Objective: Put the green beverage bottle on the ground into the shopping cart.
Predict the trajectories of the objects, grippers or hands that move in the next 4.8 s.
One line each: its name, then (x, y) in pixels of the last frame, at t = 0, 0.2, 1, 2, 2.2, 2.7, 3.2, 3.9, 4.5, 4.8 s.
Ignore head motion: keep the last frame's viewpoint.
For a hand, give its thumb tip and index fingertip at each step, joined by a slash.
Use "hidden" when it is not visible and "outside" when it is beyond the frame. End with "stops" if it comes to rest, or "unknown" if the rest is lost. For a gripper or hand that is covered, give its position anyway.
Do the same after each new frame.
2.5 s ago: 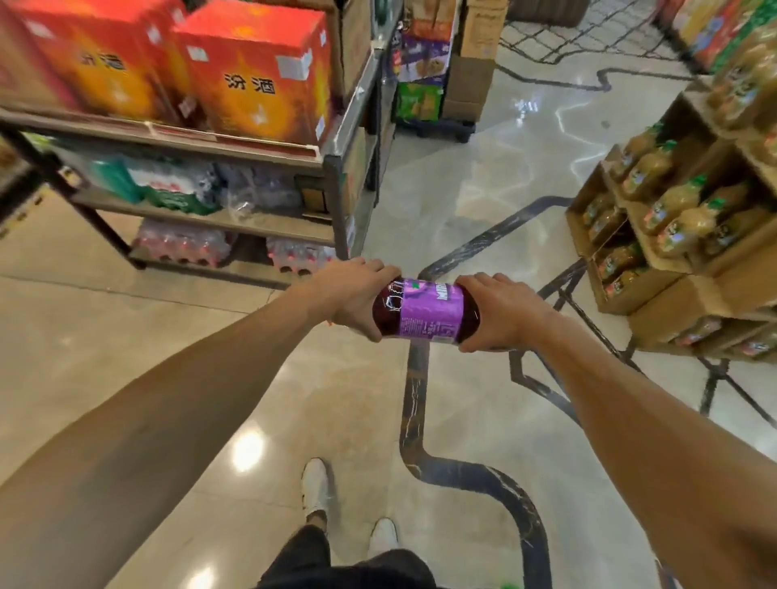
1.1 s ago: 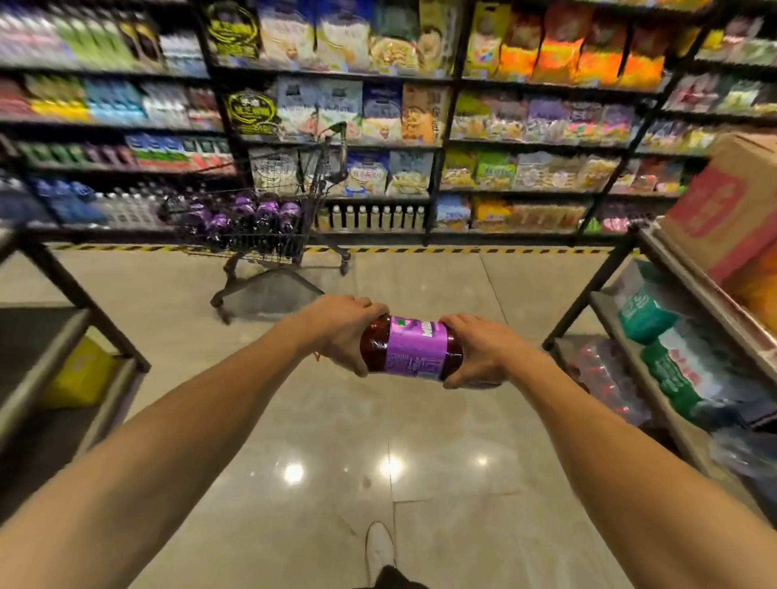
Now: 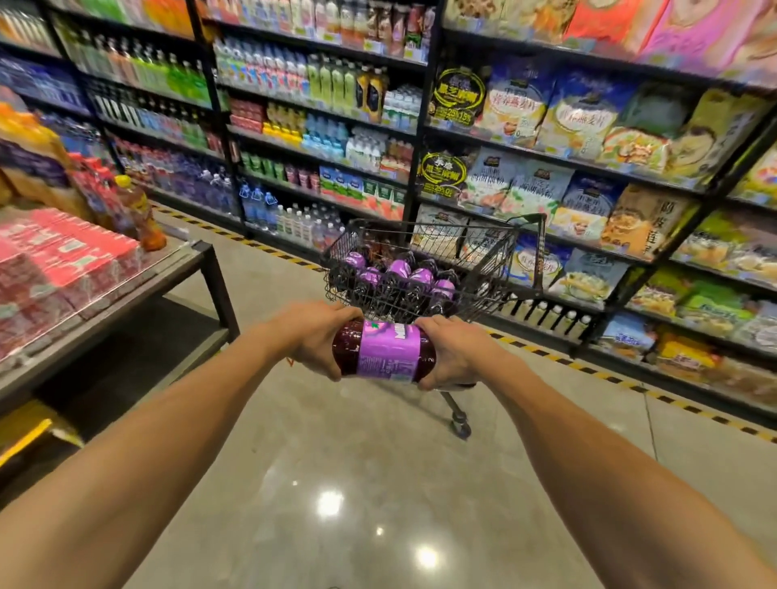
dark soda bottle with purple label and cap: (387, 350) (373, 316) (348, 219) (367, 185) (377, 190) (380, 215) (378, 240) (379, 241) (380, 213) hidden
left hand: (343, 375)/(364, 316) (332, 338)/(350, 286) (320, 232)/(331, 204) (344, 195)/(364, 184) (355, 197)/(378, 189) (367, 216)/(396, 225) (371, 239)/(394, 253) (381, 238)/(395, 246) (411, 231)/(435, 236) (428, 269)/(457, 280)
right hand: (416, 386)/(412, 329) (400, 346)/(398, 297) (366, 242)/(364, 214) (373, 211)/(387, 198) (379, 217)/(399, 205) (362, 232)/(393, 243) (360, 250)/(382, 264) (359, 264)/(377, 267) (398, 275)/(419, 281) (388, 335)/(410, 348)

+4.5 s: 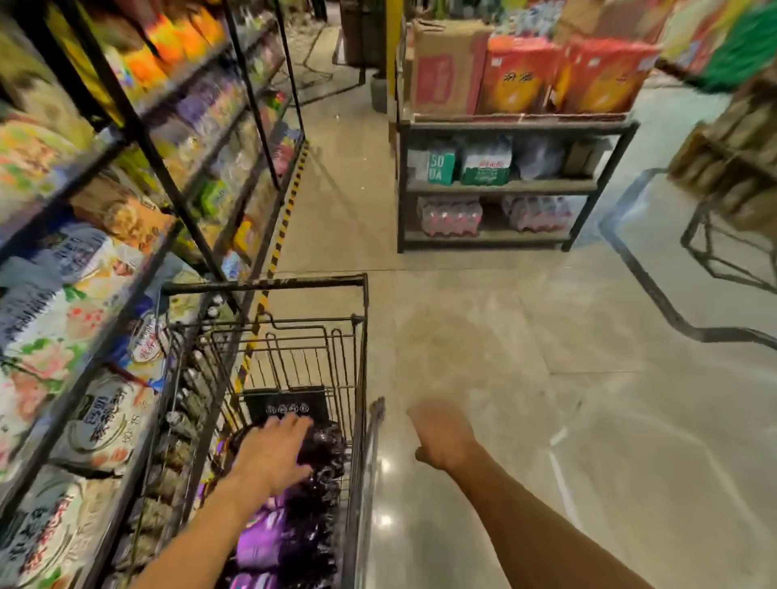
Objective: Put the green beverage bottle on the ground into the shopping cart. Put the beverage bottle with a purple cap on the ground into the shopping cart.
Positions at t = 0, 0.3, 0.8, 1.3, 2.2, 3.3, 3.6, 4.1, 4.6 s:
left hand: (315, 464)/(312, 413) (448, 374)/(447, 334) (611, 311)/(625, 285) (734, 274)/(759, 253) outside outside outside outside outside
right hand: (422, 446)/(416, 409) (554, 397)/(553, 366) (733, 400)/(764, 375) outside outside outside outside outside outside

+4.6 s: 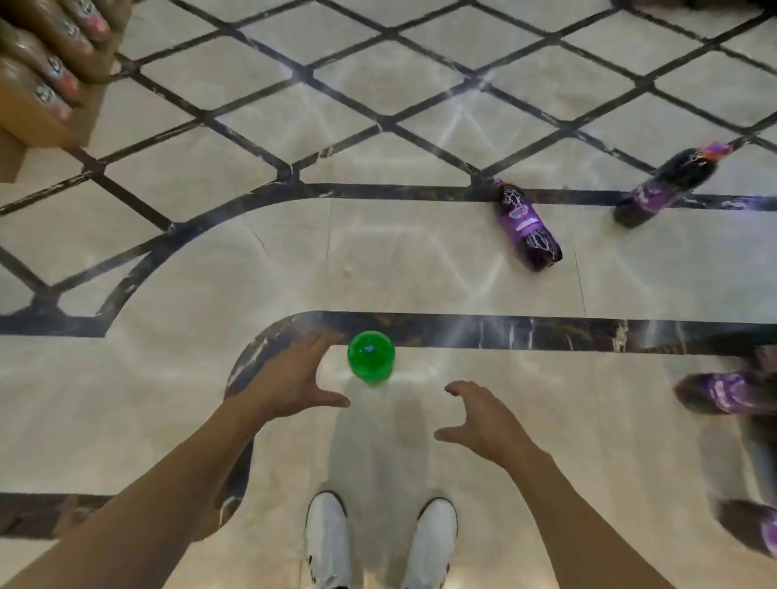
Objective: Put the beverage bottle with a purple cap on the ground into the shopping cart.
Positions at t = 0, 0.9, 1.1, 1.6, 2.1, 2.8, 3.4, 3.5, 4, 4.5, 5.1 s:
green soda bottle: (371, 357) (369, 354) (384, 347) hidden hidden hidden hidden hidden hidden hidden hidden
left hand: (352, 401)/(344, 335) (373, 371)/(362, 320) (391, 363)/(371, 286) unknown
right hand: (431, 433)/(446, 385) (364, 391)/(379, 347) (377, 400)/(399, 337) unknown

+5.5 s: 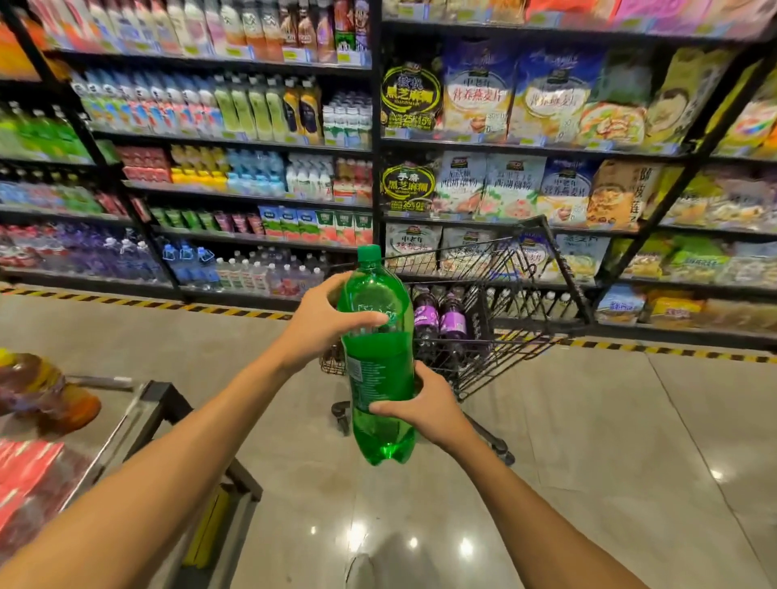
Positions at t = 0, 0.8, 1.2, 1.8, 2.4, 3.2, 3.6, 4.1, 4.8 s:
green soda bottle: (378, 358) (353, 246) (341, 278) (339, 309) (338, 317) (336, 318) (336, 318) (336, 318) hidden
left hand: (385, 317)/(370, 279) (354, 210)/(349, 189) (341, 241)/(341, 228) (348, 264)/(345, 266) (345, 283)/(341, 275) (327, 276)/(327, 267) (309, 250)/(298, 240) (246, 272)/(218, 260) outside
right hand: (368, 408)/(388, 370) (345, 261)/(357, 247) (329, 281)/(344, 276) (324, 298)/(340, 309) (326, 299)/(339, 311) (340, 297)/(351, 289) (346, 258)/(346, 248) (297, 256)/(282, 243) (133, 432)/(90, 431)

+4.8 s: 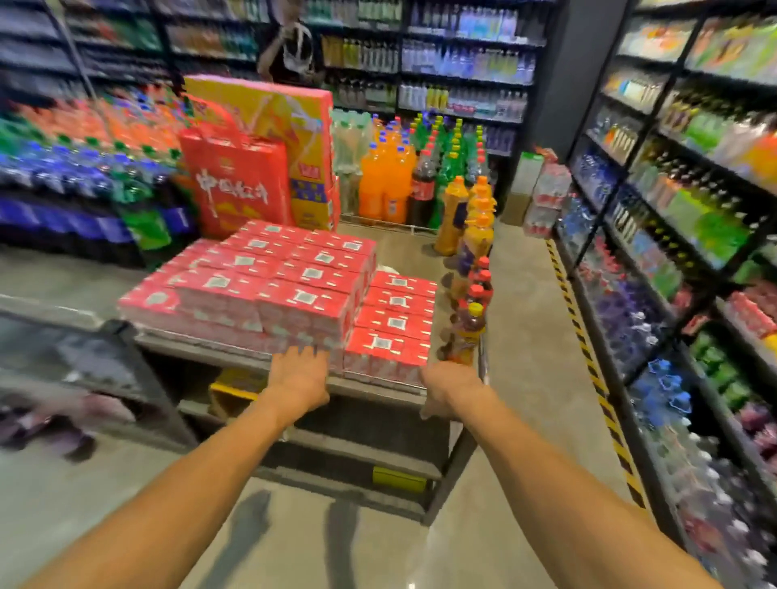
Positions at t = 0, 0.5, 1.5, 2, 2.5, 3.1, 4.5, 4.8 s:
dark soda bottle with purple cap and orange handle: hidden (56, 429) (56, 429) (56, 429) (56, 429) (56, 429) (58, 425) (39, 420)
left hand: (326, 393)/(320, 354) (51, 446)/(24, 422) outside outside outside outside (51, 429)/(48, 407) (27, 426)/(29, 402)
right hand: (424, 415)/(425, 385) (213, 382)/(211, 360) outside outside outside outside (67, 446)/(87, 428) (33, 454)/(60, 434)

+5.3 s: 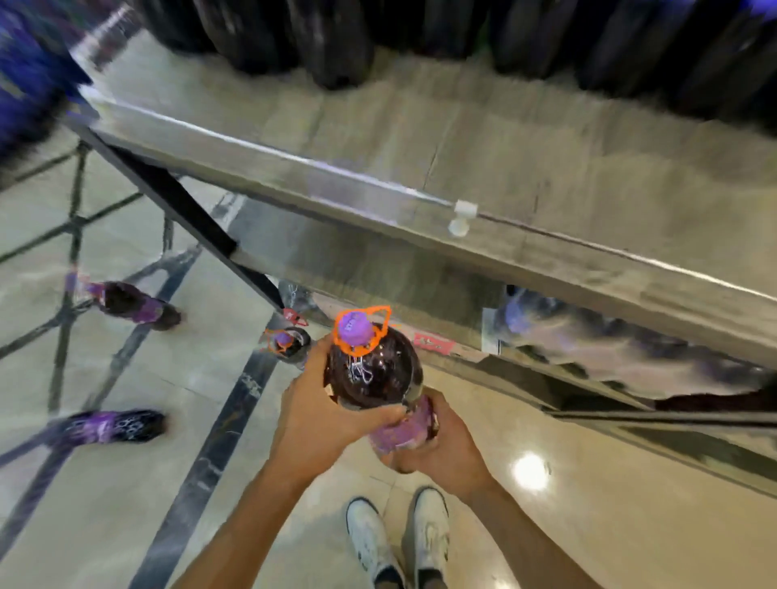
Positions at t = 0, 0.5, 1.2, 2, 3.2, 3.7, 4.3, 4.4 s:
dark soda bottle with purple cap and orange handle: (386, 395) outside hidden hidden hidden hidden hidden hidden
right hand: (392, 457)/(404, 404) outside unknown

